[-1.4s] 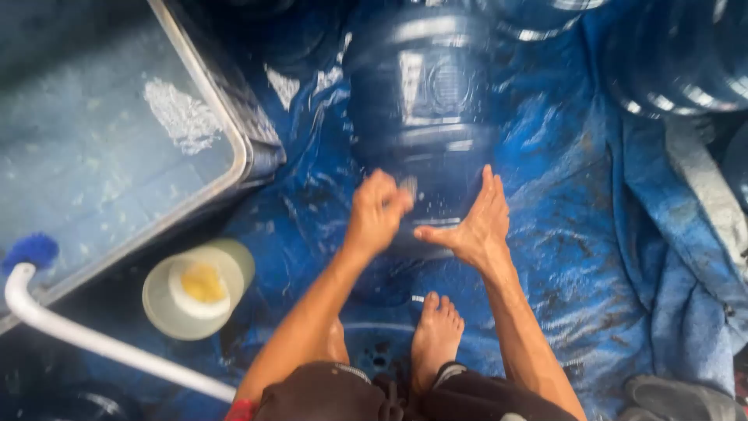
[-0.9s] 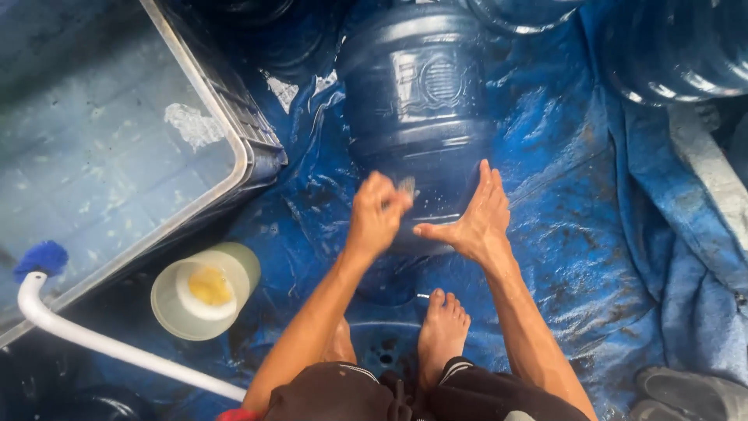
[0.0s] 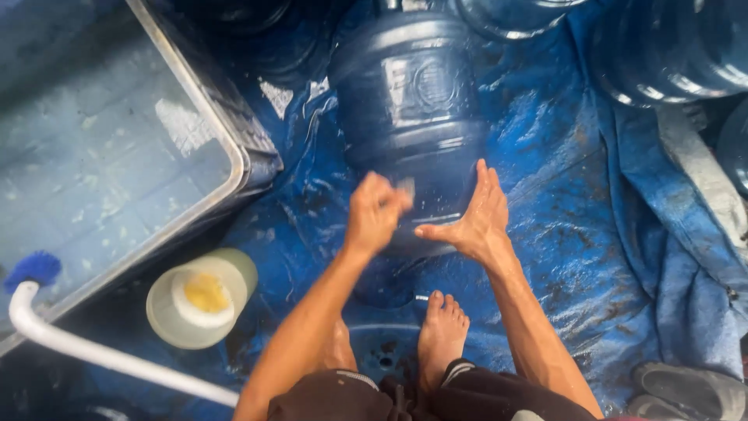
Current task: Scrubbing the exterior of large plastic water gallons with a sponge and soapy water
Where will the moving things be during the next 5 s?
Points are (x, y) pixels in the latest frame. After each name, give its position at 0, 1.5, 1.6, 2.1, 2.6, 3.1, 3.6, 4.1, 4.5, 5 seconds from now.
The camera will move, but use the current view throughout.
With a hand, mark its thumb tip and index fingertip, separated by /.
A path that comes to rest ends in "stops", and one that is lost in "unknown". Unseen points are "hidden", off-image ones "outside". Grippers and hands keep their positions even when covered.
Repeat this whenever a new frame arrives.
large blue plastic water gallon: (411, 126) (394, 131) (391, 132) (385, 126) (388, 138) (403, 196) (403, 200) (404, 195) (404, 199) (404, 205)
small gray scouring pad: (404, 189) (398, 181) (402, 197) (405, 202) (339, 237) (276, 183) (196, 268) (205, 296) (352, 205) hidden
left hand: (409, 195)/(394, 204) (404, 189)/(389, 198) (402, 204)/(391, 205) (399, 203)/(391, 204) (335, 219)/(336, 218) (290, 172)/(287, 172) (203, 267)/(203, 265) (191, 277)/(198, 278) (338, 209)/(350, 195) (386, 180)/(385, 182)
right hand: (413, 235)/(483, 160) (387, 245)/(459, 167) (386, 245)/(456, 168) (380, 239)/(443, 170) (438, 194)/(456, 175) (352, 296)/(367, 280) (375, 231)/(406, 166) (375, 218)/(423, 165) (373, 225)/(421, 171) (369, 261)/(406, 179)

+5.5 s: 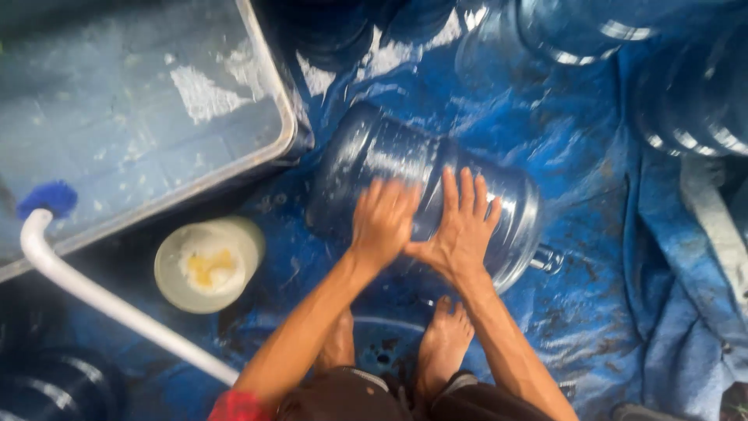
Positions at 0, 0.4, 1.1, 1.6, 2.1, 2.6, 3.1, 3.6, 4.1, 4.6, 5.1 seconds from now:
large blue plastic water gallon: (428, 201) (424, 205) (424, 206) (427, 204) (429, 199) (453, 164) (432, 193) (439, 171) (432, 157) (434, 134) (441, 157)
wooden hand scrub brush: hidden hidden hidden hidden hidden hidden (293, 238) (443, 190) (393, 93) (427, 208) (392, 202)
left hand: (413, 196)/(415, 190) (392, 206)/(393, 202) (392, 207)/(393, 210) (242, 228)/(245, 233) (243, 244)/(234, 240) (239, 235)/(233, 240) (283, 227)/(272, 184) (454, 169)/(449, 105) (420, 116)/(393, 45) (436, 197)/(401, 124) (413, 206)/(370, 154)
right hand: (392, 245)/(446, 168) (394, 253)/(446, 175) (388, 257)/(450, 174) (386, 247)/(453, 172) (538, 233)/(563, 220) (560, 210)/(555, 217) (614, 213)/(629, 192) (621, 147)/(633, 137) (603, 92)/(616, 90) (585, 71)/(605, 63) (536, 128)/(573, 122)

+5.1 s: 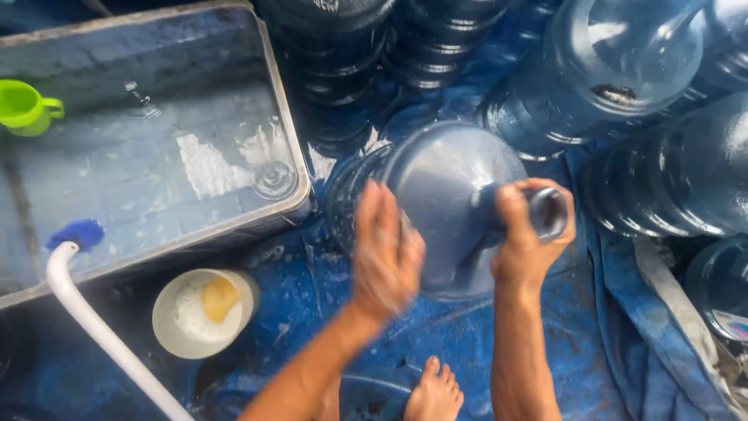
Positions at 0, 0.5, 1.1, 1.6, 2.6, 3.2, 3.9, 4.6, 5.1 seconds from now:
large blue plastic water gallon: (435, 210) (432, 202) (447, 213) (432, 230) (427, 242) (437, 248) (445, 241) (460, 228) (451, 247)
wooden hand scrub brush: (400, 228) (386, 133) (404, 162) (421, 188) (373, 222) (421, 180) (389, 203) (393, 256) (372, 198)
left hand: (415, 235)/(387, 189) (404, 154)/(380, 108) (450, 251)/(449, 207) (442, 208)/(433, 157) (387, 224)/(362, 166) (443, 244)/(430, 192) (402, 224)/(389, 173) (410, 263)/(384, 216) (388, 212)/(365, 162)
right hand: (503, 185)/(528, 182) (434, 194)/(457, 182) (462, 216)/(487, 205) (465, 259)/(484, 238) (491, 240)/(513, 233) (446, 272)/(470, 254) (458, 269)/(488, 257) (490, 263)/(521, 243) (467, 273)/(497, 262)

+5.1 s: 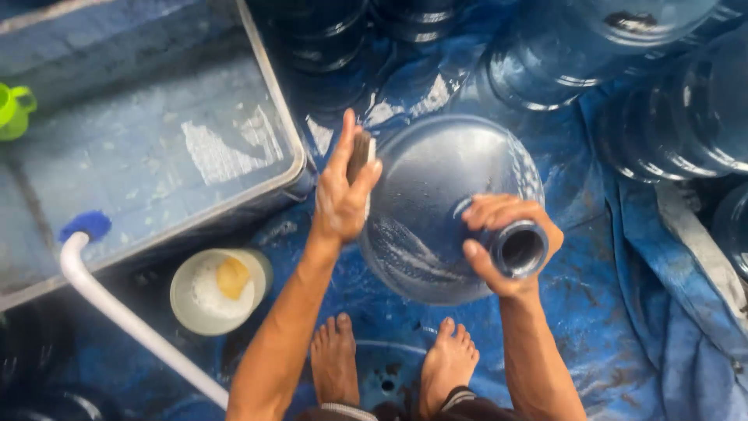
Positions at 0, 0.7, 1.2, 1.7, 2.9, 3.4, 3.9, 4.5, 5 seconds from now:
large blue plastic water gallon: (450, 210) (454, 208) (429, 196) (422, 184) (441, 206) (421, 213) (436, 197) (430, 222) (441, 202)
wooden hand scrub brush: (361, 166) (374, 181) (374, 136) (429, 243) (406, 180) (391, 161) (395, 226) (369, 159) (405, 179)
left hand: (379, 179)/(351, 128) (398, 195)/(372, 146) (396, 161)/(373, 112) (433, 253)/(441, 208) (418, 218)/(416, 165) (405, 192)/(392, 131) (406, 229)/(377, 174) (384, 175)/(361, 119) (414, 192)/(398, 135)
right hand: (465, 236)/(497, 222) (486, 222)/(517, 212) (444, 209)/(459, 198) (429, 183)/(451, 167) (434, 253)/(469, 242) (481, 228)/(506, 219) (521, 194)/(545, 182) (477, 253)/(502, 224) (443, 208)/(467, 187)

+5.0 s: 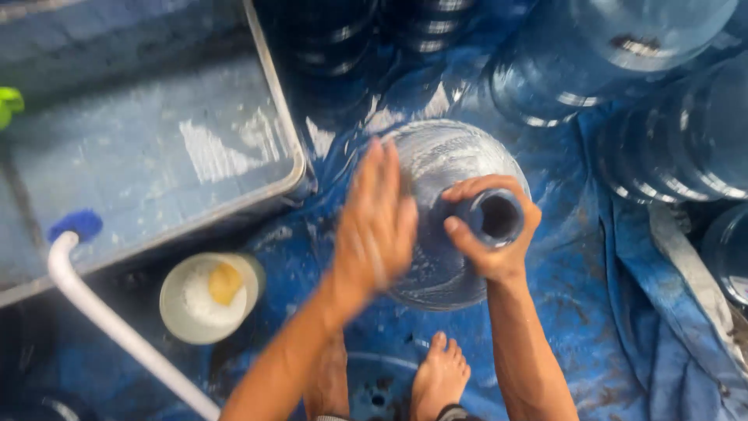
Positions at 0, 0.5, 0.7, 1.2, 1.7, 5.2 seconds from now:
large blue plastic water gallon: (437, 214) (455, 190) (448, 202) (445, 173) (422, 183) (353, 259)
wooden hand scrub brush: (401, 189) (448, 273) (384, 154) (443, 231) (373, 166) hidden
left hand: (410, 202)/(394, 145) (439, 276)/(445, 230) (401, 191)/(380, 134) (441, 262)/(449, 213) (397, 196)/(384, 157) unknown
right hand: (440, 220)/(464, 199) (464, 195)/(487, 183) (436, 230)/(460, 215) (437, 161)/(460, 144) (405, 193)/(416, 157) outside

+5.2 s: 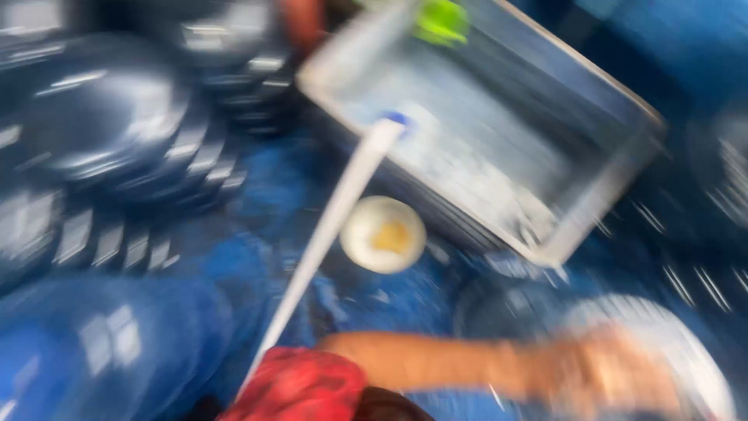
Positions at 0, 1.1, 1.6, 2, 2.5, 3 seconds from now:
large blue plastic water gallon: (602, 351) (603, 395) (617, 408) (626, 400) (593, 394) (615, 390)
wooden hand scrub brush: hidden (614, 333) (593, 317) (592, 333) (613, 359) (610, 343)
right hand: (338, 340)/(344, 330) outside outside outside outside outside

